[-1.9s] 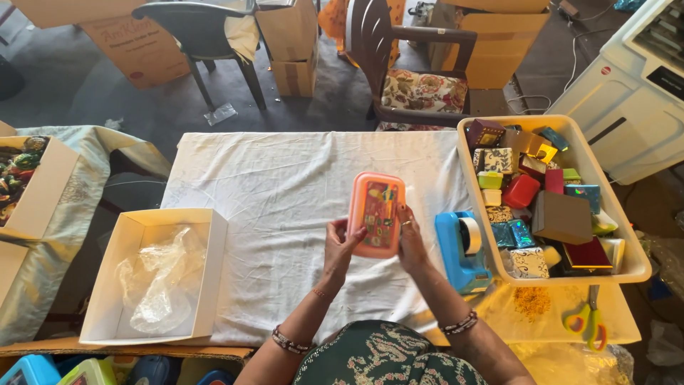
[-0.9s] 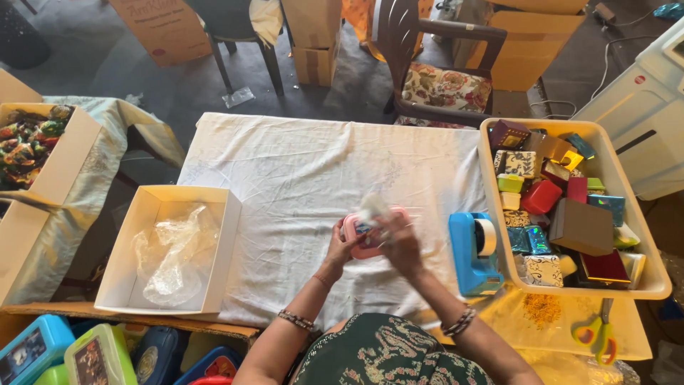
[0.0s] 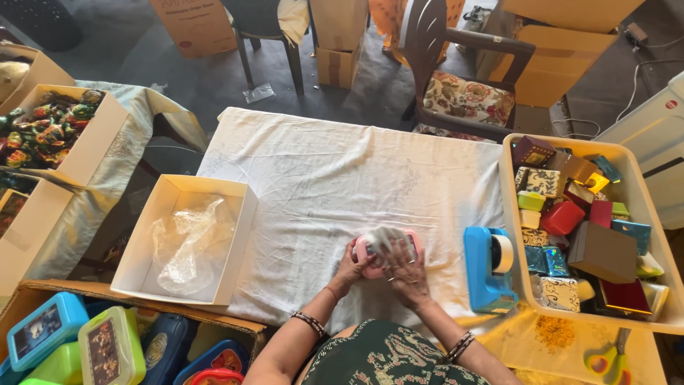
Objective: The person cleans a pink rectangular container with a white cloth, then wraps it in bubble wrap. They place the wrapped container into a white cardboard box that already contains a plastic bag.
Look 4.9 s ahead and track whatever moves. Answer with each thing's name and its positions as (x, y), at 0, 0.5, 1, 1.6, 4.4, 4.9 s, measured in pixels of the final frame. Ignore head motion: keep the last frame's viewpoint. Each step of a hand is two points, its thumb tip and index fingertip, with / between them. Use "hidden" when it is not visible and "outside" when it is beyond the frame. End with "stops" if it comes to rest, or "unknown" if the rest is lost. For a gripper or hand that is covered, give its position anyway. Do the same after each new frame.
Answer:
pink rectangular container: (387, 253) (389, 251) (386, 250) (387, 222) (402, 242) (402, 242)
white cleaning cloth: (383, 242) (376, 244) (415, 233) (434, 253) (488, 285) (488, 285)
left hand: (374, 256)/(360, 237) (375, 255)/(360, 236) (375, 253)/(360, 234) (374, 225)/(354, 212) unknown
right hand: (383, 267)/(381, 243) (380, 271)/(378, 247) (408, 252)/(416, 231) (424, 277)/(431, 257) (506, 370)/(503, 372) outside

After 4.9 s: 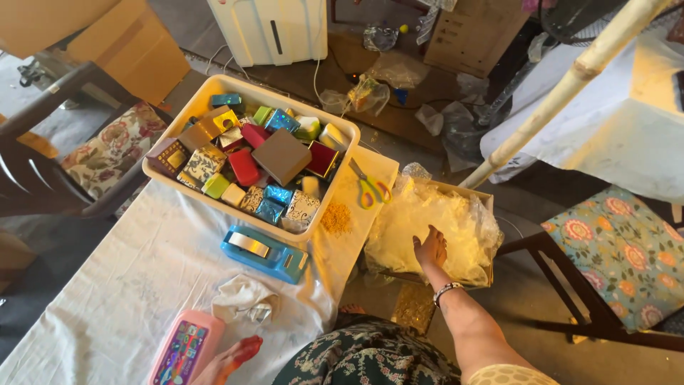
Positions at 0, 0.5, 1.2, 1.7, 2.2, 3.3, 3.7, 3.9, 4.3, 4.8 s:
clear plastic wrap bag: hidden hidden hidden hidden hidden (390, 258) (380, 247) (372, 238) (366, 241) (291, 231)
left hand: (247, 363)/(261, 344) (278, 356)/(278, 314) (300, 348)/(297, 296) (287, 354)/(283, 302) (330, 317)/(331, 281) (373, 259)/(373, 257) (360, 254)/(359, 256) (356, 249)/(351, 251) (357, 253)/(354, 257) (231, 231)/(243, 222)
right hand: (414, 238)/(429, 224) (409, 228)/(408, 226) (383, 266)/(382, 262) (425, 212)/(426, 208) (419, 234)/(420, 227) (407, 271)/(404, 257) (431, 261)/(435, 249) (424, 245)/(440, 226) (396, 252)/(387, 230) (398, 246)/(402, 225)

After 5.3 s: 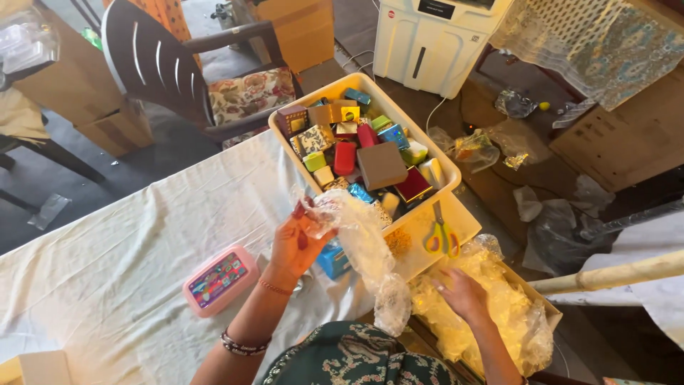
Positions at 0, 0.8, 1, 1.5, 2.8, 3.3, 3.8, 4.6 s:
clear plastic wrap bag: (356, 237) (262, 219) (239, 233) (200, 257) (204, 281) (203, 267) (203, 252) (189, 296)
crumpled clear plastic piece: (392, 304) (469, 274) (448, 271) hidden hidden hidden hidden hidden
left hand: (301, 209)/(309, 200) (204, 201)/(219, 189) (191, 211)/(210, 195) (140, 245)/(160, 225) (130, 296)/(106, 268) (168, 291)/(173, 284) (116, 297)/(119, 289) (187, 309)/(179, 300)
right hand: (429, 287)/(439, 270) (481, 275)/(493, 277) (458, 277)/(478, 270) (427, 291)/(427, 279) (226, 245)/(220, 247) (223, 242)/(214, 246) (246, 226)/(240, 228) (191, 292)/(184, 260)

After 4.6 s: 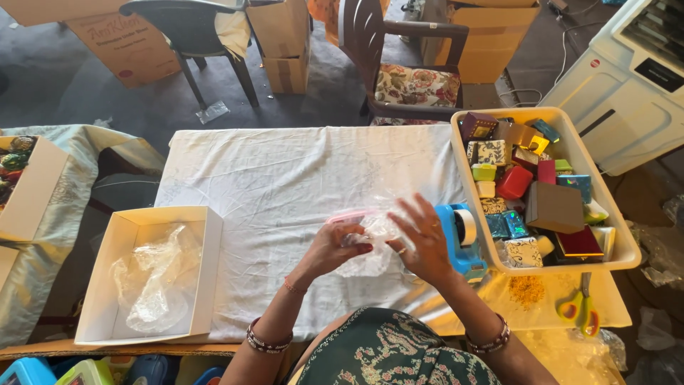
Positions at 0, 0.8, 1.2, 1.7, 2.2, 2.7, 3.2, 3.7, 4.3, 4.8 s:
clear plastic wrap bag: (374, 237) (369, 247) (370, 234) (372, 235) (364, 246) (367, 255) (372, 240) (367, 237) (367, 246) (378, 238)
left hand: (371, 248)/(363, 235) (336, 203)/(335, 194) (362, 228)/(364, 224) (379, 238)/(363, 218) (377, 233)/(371, 225) (385, 238)/(382, 225) (372, 224)/(371, 218) (365, 227)/(371, 206) (377, 228)/(374, 221) (373, 223)/(367, 227)
right hand: (391, 237)/(402, 207) (409, 221)/(406, 211) (397, 223)/(412, 219) (397, 219)/(403, 218) (393, 220)/(393, 212) (404, 217)/(399, 212) (402, 217)/(398, 212) (386, 220)/(386, 207) (385, 218)/(385, 209) (409, 206)/(405, 207)

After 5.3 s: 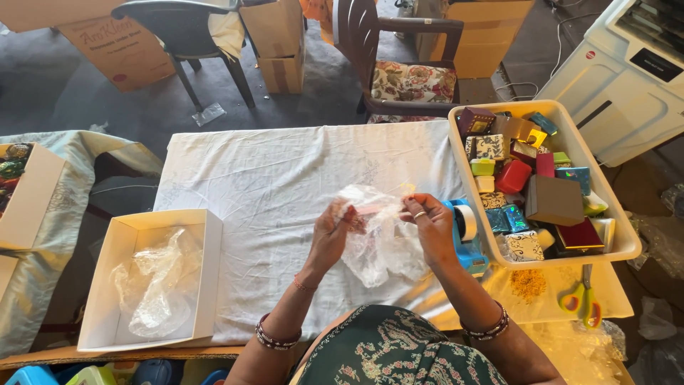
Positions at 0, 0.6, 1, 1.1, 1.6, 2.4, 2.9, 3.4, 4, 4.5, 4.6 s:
clear plastic wrap bag: (377, 233) (364, 228) (379, 233) (381, 235) (382, 238) (376, 244) (376, 244) (370, 239) (375, 236) (363, 228) (357, 224)
left hand: (352, 210)/(358, 211) (340, 202)/(352, 199) (390, 233)/(376, 212) (383, 229)/(376, 218) (373, 223)/(368, 222) (368, 227)/(363, 222) (368, 226)/(364, 219) (373, 222)/(364, 229) (367, 220)/(360, 209) (364, 217)/(362, 206) (358, 214)/(361, 206)
right hand: (409, 201)/(403, 201) (369, 240)/(391, 212) (395, 223)/(399, 222) (396, 221)/(400, 219) (399, 219)/(403, 215) (392, 230)/(399, 238) (392, 236)/(401, 244) (388, 234)/(391, 221) (401, 225)/(410, 216) (385, 240)/(381, 226) (361, 260)/(367, 238)

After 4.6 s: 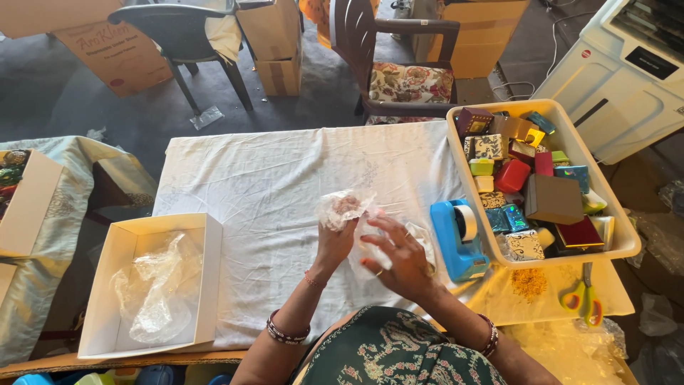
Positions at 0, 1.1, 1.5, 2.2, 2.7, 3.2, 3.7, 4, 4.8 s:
clear plastic wrap bag: (355, 225) (368, 237) (369, 241) (370, 244) (384, 253) (427, 259) (419, 266) (399, 250) (346, 240)
left hand: (356, 215)/(358, 207) (364, 229)/(366, 206) (377, 236)/(366, 209) (357, 203)/(351, 201) (381, 225)/(374, 211) (422, 246)/(416, 230) (405, 257)/(408, 242) (378, 243)/(382, 229) (338, 221)/(338, 225)
right hand: (359, 260)/(365, 238) (380, 228)/(387, 226) (381, 234)/(385, 226) (380, 245)/(388, 245) (402, 248)/(409, 243) (426, 259)/(429, 249) (425, 273)/(430, 265) (398, 256)/(399, 250) (352, 242)/(366, 233)

